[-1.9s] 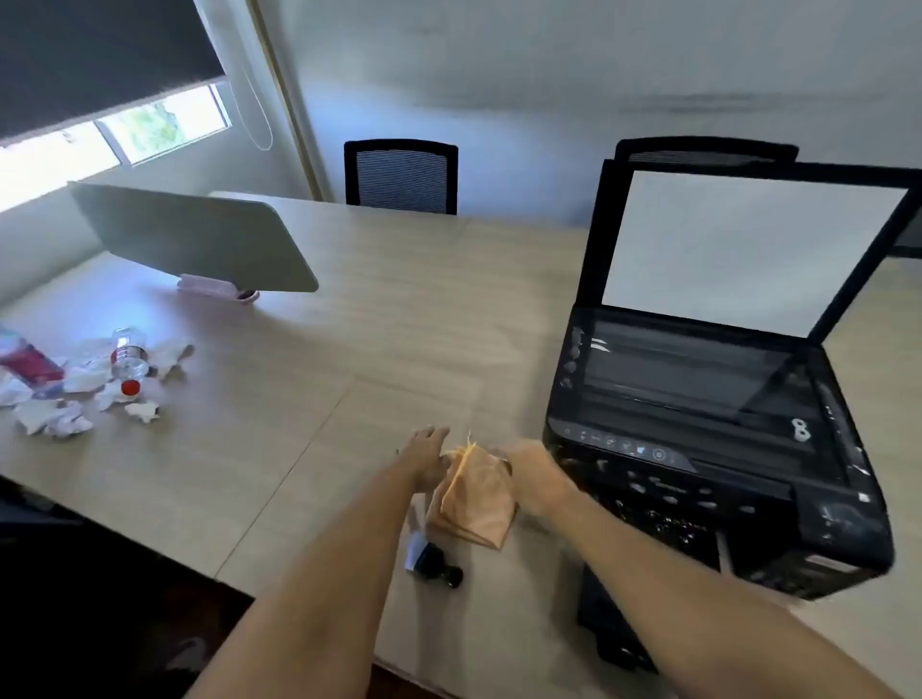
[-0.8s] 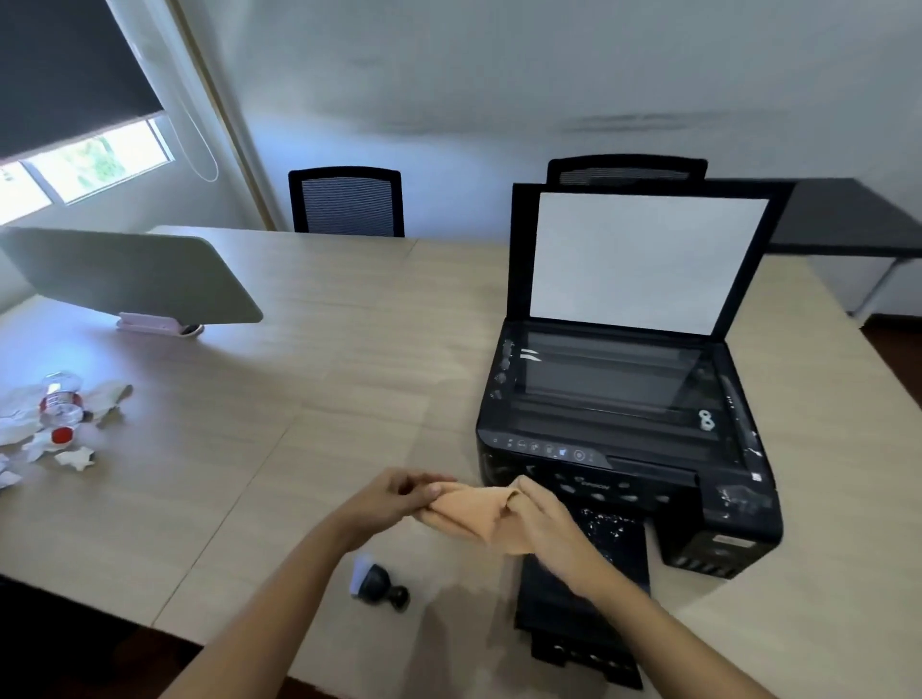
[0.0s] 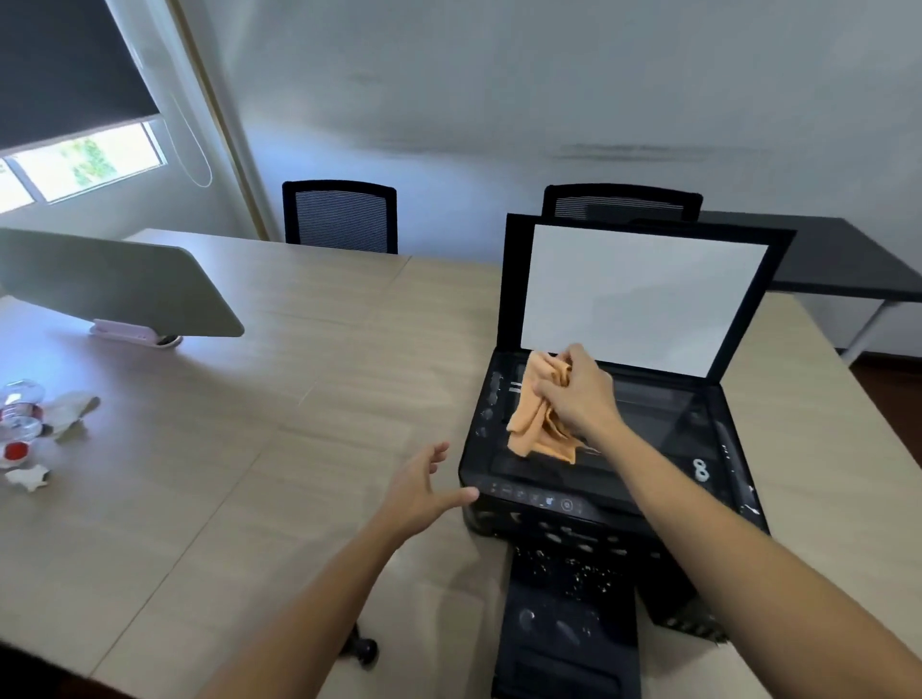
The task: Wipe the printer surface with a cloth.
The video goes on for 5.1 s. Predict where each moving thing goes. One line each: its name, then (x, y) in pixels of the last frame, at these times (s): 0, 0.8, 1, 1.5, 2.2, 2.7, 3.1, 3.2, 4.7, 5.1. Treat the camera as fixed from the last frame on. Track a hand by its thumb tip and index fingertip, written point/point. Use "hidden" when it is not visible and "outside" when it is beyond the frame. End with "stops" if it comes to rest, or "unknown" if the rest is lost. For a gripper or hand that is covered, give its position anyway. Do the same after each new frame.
orange cloth: (542, 411) (521, 404) (532, 378) (536, 386) (528, 458) (541, 451) (557, 445) (558, 429) (607, 510) (618, 510)
left hand: (479, 491)/(448, 445) (476, 484)/(474, 450) (474, 485)/(472, 450) (474, 487)/(468, 450) (460, 485)/(462, 488) (457, 486)/(463, 492) (455, 464)/(464, 484) (459, 460)/(466, 477) (450, 466)/(470, 478) (462, 468)/(480, 481)
right hand: (539, 380)/(556, 370) (491, 395)/(489, 368) (503, 383)/(498, 348) (500, 384)/(496, 357) (495, 468)/(473, 442) (513, 459)/(485, 432) (536, 458)/(506, 424) (524, 436)/(505, 408) (575, 517)/(551, 474) (585, 519)/(562, 478)

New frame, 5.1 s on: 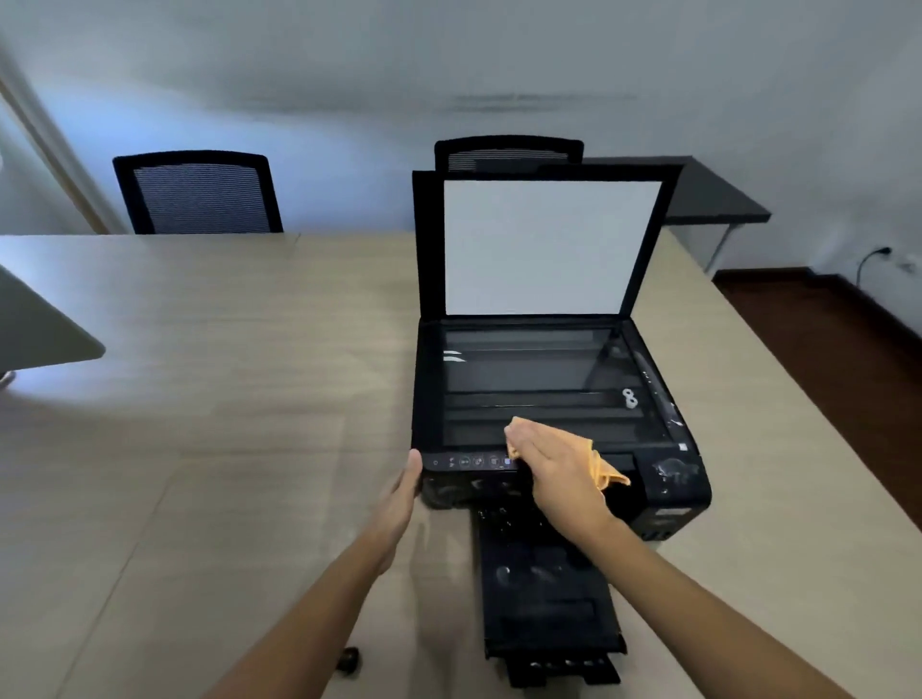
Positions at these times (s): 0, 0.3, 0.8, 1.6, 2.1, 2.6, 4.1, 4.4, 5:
orange cloth: (571, 453) (544, 455) (687, 401) (623, 361) (627, 365) (668, 475) (642, 450) (644, 449) (666, 412)
left hand: (414, 450)/(433, 457) (418, 450)/(420, 455) (431, 415)/(387, 401) (489, 455)/(402, 396) (492, 455)/(406, 394) (493, 458)/(406, 395) (498, 456)/(409, 393) (497, 455)/(406, 392) (488, 456)/(406, 392)
right hand: (542, 469)/(515, 435) (511, 472)/(487, 445) (715, 363)/(695, 355) (612, 365)/(635, 330) (628, 357)/(632, 338) (617, 467)/(605, 438) (564, 450)/(570, 418) (629, 446)/(610, 424) (654, 418)/(649, 373)

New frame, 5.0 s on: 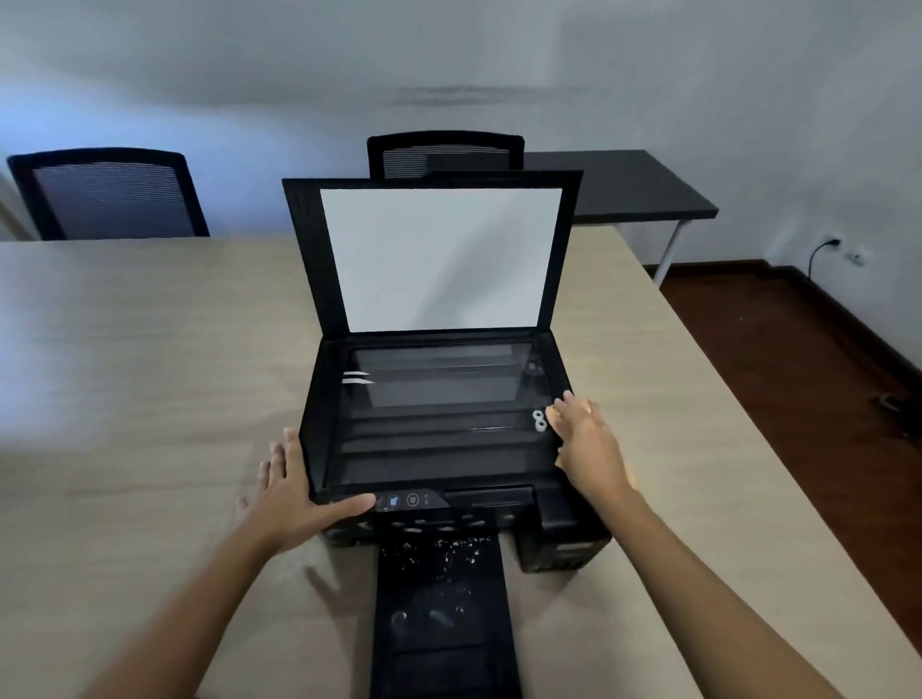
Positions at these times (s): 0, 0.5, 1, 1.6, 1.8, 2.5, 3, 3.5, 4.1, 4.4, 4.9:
orange cloth: (573, 437) (600, 482) (427, 579) (228, 617) (292, 556) (339, 513) (349, 512) (331, 504) (493, 488) (393, 510) (412, 511)
left hand: (371, 498)/(288, 426) (367, 495)/(287, 430) (361, 544)/(396, 504) (188, 603)/(236, 573) (269, 517)/(296, 513) (305, 486)/(289, 487) (323, 481)/(284, 496) (283, 478)/(290, 464) (433, 492)/(442, 503) (381, 480)/(322, 521) (440, 480)/(383, 485)
right hand: (560, 443)/(558, 395) (573, 516)/(555, 461) (434, 503)/(398, 504) (495, 473)/(491, 458) (555, 446)/(578, 427) (550, 440)/(570, 414) stops

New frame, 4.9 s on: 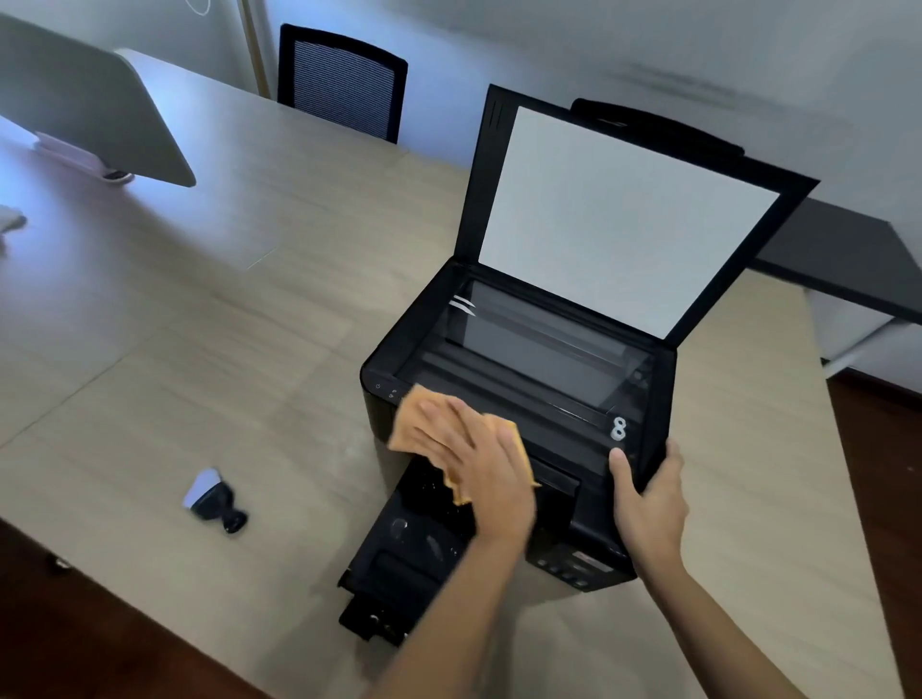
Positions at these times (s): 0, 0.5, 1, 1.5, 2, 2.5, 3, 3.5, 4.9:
orange cloth: (458, 440) (467, 441) (477, 451) (530, 483) (390, 396) (395, 405) (408, 426) (256, 414) (224, 352)
left hand: (496, 427)/(444, 404) (495, 419)/(409, 428) (494, 432)/(419, 435) (582, 461)/(469, 456) (366, 359)/(355, 350) (356, 358)/(370, 359) (388, 394)/(391, 394) (226, 340)/(286, 380) (151, 303)/(145, 316)
right hand: (616, 453)/(661, 435) (617, 453)/(658, 435) (617, 453)/(663, 435) (616, 453)/(666, 436) (617, 454)/(666, 435) (617, 453)/(666, 434) (618, 454)/(663, 437) (334, 417)/(346, 384) (310, 332)/(306, 341)

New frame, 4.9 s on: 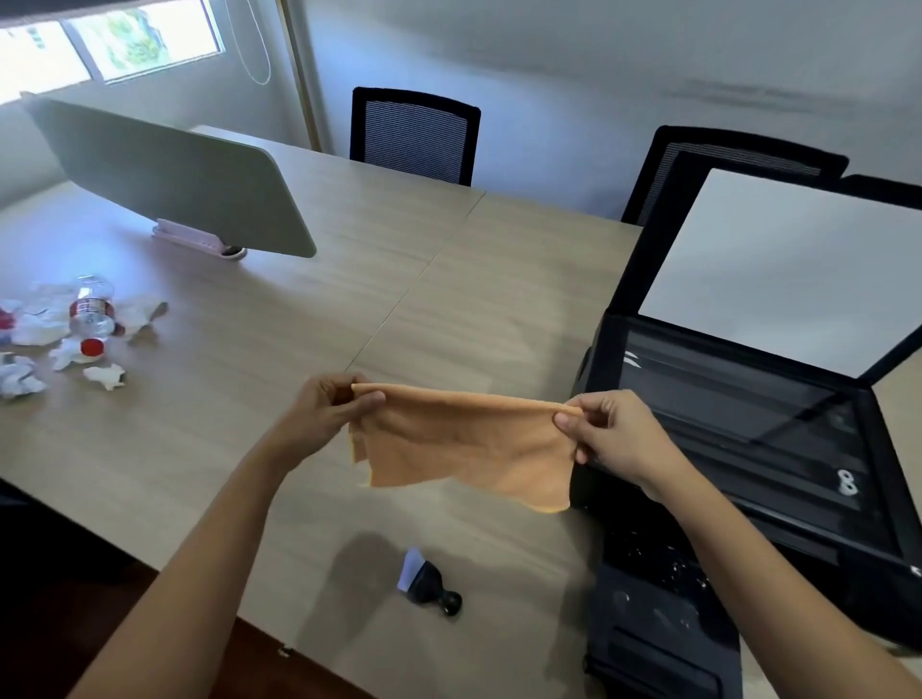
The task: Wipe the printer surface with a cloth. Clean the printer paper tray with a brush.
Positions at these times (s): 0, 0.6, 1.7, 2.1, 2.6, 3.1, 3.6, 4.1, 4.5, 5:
orange cloth: (464, 444) (457, 435) (437, 490) (428, 486) (473, 492) stops
small black brush with pale bristles: (426, 582) (426, 582) (426, 582) (426, 582) (426, 582) (547, 617) outside outside (621, 537) (640, 555)
left hand: (380, 399)/(376, 412) (380, 384)/(390, 378) (395, 444)/(412, 461) (397, 501)/(405, 470) (438, 507)/(451, 483) (453, 516)/(460, 544) (601, 655)/(603, 668) (601, 658)/(601, 673) stops
right hand: (554, 419)/(553, 430) (544, 432)/(541, 445) (466, 478)/(470, 479) (440, 517)/(438, 494) (472, 543)/(476, 526) (557, 634)/(573, 638) outside outside (648, 577)/(629, 531) (651, 579)/(642, 559)

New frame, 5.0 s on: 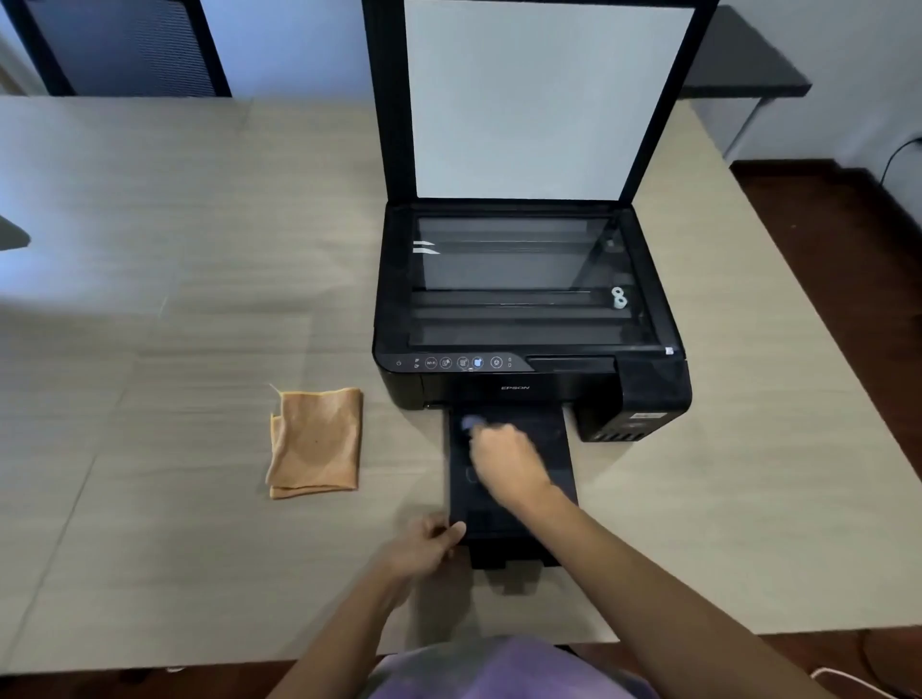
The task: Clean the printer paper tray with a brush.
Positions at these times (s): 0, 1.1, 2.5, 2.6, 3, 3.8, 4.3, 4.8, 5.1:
small black brush with pale bristles: (475, 428) (476, 413) (552, 489) (476, 519) (471, 413) (596, 536) (572, 490) (488, 413) (563, 415)
right hand: (486, 444)/(479, 430) (486, 421)/(482, 420) (557, 488)/(563, 488) (489, 511)/(489, 513) (490, 428)/(482, 421) (601, 529)/(599, 537) (581, 484)/(587, 490) (501, 422)/(500, 417) (576, 431)/(562, 413)

